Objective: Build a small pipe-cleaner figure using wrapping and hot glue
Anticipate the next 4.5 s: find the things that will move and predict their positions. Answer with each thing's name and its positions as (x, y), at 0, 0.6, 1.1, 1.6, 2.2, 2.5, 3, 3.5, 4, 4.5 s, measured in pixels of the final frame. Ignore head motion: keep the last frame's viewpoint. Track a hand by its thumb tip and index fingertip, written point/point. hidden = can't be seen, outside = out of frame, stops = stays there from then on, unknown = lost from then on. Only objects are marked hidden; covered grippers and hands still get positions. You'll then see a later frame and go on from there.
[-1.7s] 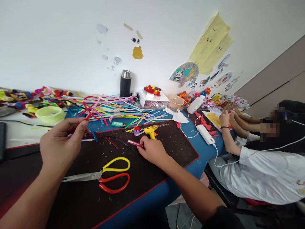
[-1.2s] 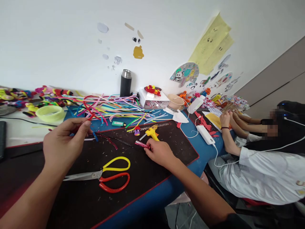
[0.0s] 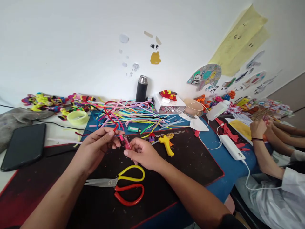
short red pipe cleaner: (116, 128) (109, 124) (114, 126) (120, 129) (122, 129) (125, 131) (125, 132) (128, 133) stops
pink lighter: (126, 144) (121, 140) (123, 141) (129, 136) (131, 139) (130, 141) (130, 141) (131, 140) stops
left hand: (116, 133)/(115, 136) (112, 129)/(109, 131) (117, 128)/(112, 133) (122, 130)/(118, 137) (126, 130)/(121, 140) (126, 132)/(121, 144) (126, 135)/(122, 137) (129, 135)/(123, 144) stops
right hand: (119, 154)/(128, 151) (112, 139)/(114, 146) (117, 145)/(118, 148) (122, 139)/(124, 143) (128, 134)/(129, 145) (125, 135)/(131, 146) (124, 137)/(128, 147) (124, 137)/(132, 146) stops

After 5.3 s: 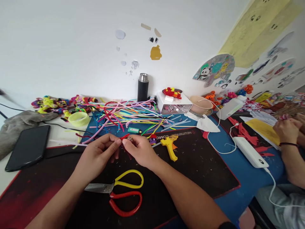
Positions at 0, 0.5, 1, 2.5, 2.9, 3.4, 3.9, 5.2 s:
left hand: (126, 139)/(120, 148) (124, 138)/(119, 146) (122, 136)/(116, 143) (125, 139)/(120, 146) (124, 141)/(120, 145) (124, 139)/(120, 149) (121, 138)/(112, 156) (119, 141)/(119, 143)
right hand: (120, 140)/(131, 148) (116, 144)/(122, 154) (115, 143)/(118, 149) (121, 142)/(131, 152) (122, 141)/(130, 152) (122, 140)/(131, 151) (121, 142)/(126, 152) (120, 143)/(130, 151)

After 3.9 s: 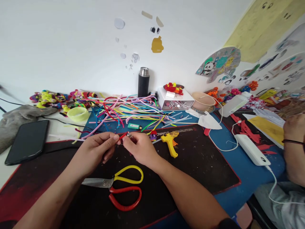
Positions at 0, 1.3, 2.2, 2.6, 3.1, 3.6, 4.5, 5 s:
left hand: (121, 134)/(111, 152) (118, 137)/(119, 138) (117, 136)/(117, 140) (120, 135)/(116, 147) (121, 135)/(111, 153) (120, 134)/(109, 152) (123, 134)/(116, 142) (120, 137)/(119, 141)
right hand: (121, 138)/(125, 148) (119, 139)/(130, 147) (121, 136)/(132, 147) (120, 138)/(130, 148) stops

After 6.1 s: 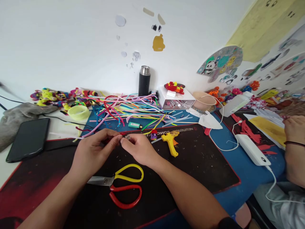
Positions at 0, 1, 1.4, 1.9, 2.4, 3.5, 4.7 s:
short red pipe cleaner: (125, 133) (124, 133) (124, 133) (124, 133) (124, 133) (112, 126) (109, 124)
pink lighter: (129, 139) (127, 139) (129, 139) (128, 138) (128, 138) (128, 140) (108, 155)
left hand: (120, 136)/(121, 140) (119, 136)/(118, 139) (119, 136)/(119, 140) (120, 137)/(120, 139) (120, 137)/(120, 139) (110, 129)/(109, 131) (106, 127)/(108, 128)
right hand: (119, 140)/(131, 148) (112, 140)/(129, 149) (119, 139)/(131, 148) (119, 140)/(130, 148) (118, 140)/(130, 148) (115, 141)/(122, 146) (100, 160)/(104, 156)

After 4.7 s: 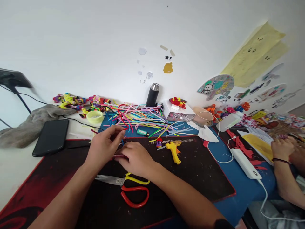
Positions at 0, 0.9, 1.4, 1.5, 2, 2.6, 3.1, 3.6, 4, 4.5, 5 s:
short red pipe cleaner: (126, 129) (132, 132) (134, 132) (134, 132) (134, 133) (134, 133) (134, 133) (135, 137) (128, 132) (127, 130) (125, 128)
left hand: (124, 131)/(124, 132) (130, 135)/(128, 137) (130, 136)/(128, 137) (130, 136)/(128, 136) (130, 136)/(129, 137) (130, 136)/(129, 137) (131, 136)/(129, 135) (132, 138)/(131, 139) (127, 134)/(127, 134) (126, 131)/(125, 133) (123, 130)/(123, 131)
right hand: (113, 161)/(116, 158) (141, 127)/(140, 129) (139, 128)/(139, 133) (138, 129)/(139, 134) (140, 128)/(140, 134) (138, 129)/(138, 135) (138, 131)/(139, 135) (137, 132)/(138, 137) (132, 137)/(133, 142) (130, 192)/(129, 177) (129, 201)/(125, 183)

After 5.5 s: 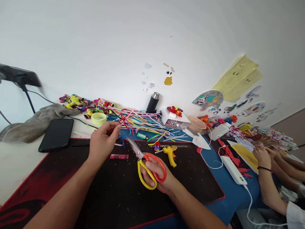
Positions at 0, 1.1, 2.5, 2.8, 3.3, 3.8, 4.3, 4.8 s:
short red pipe cleaner: (122, 123) (122, 125) (127, 127) (127, 128) (127, 128) (127, 128) (124, 125) (122, 124)
scissors with red and yellow handles: (141, 155) (133, 140) (136, 140) (136, 140) (136, 140) (138, 137) (139, 135) (137, 139)
right hand: (144, 162)/(138, 165) (139, 143)/(127, 142) (130, 144)/(131, 142) (130, 144)/(131, 143) (130, 143)/(131, 142) (133, 141)/(131, 140) (140, 140)/(132, 136) (139, 140)/(127, 140)

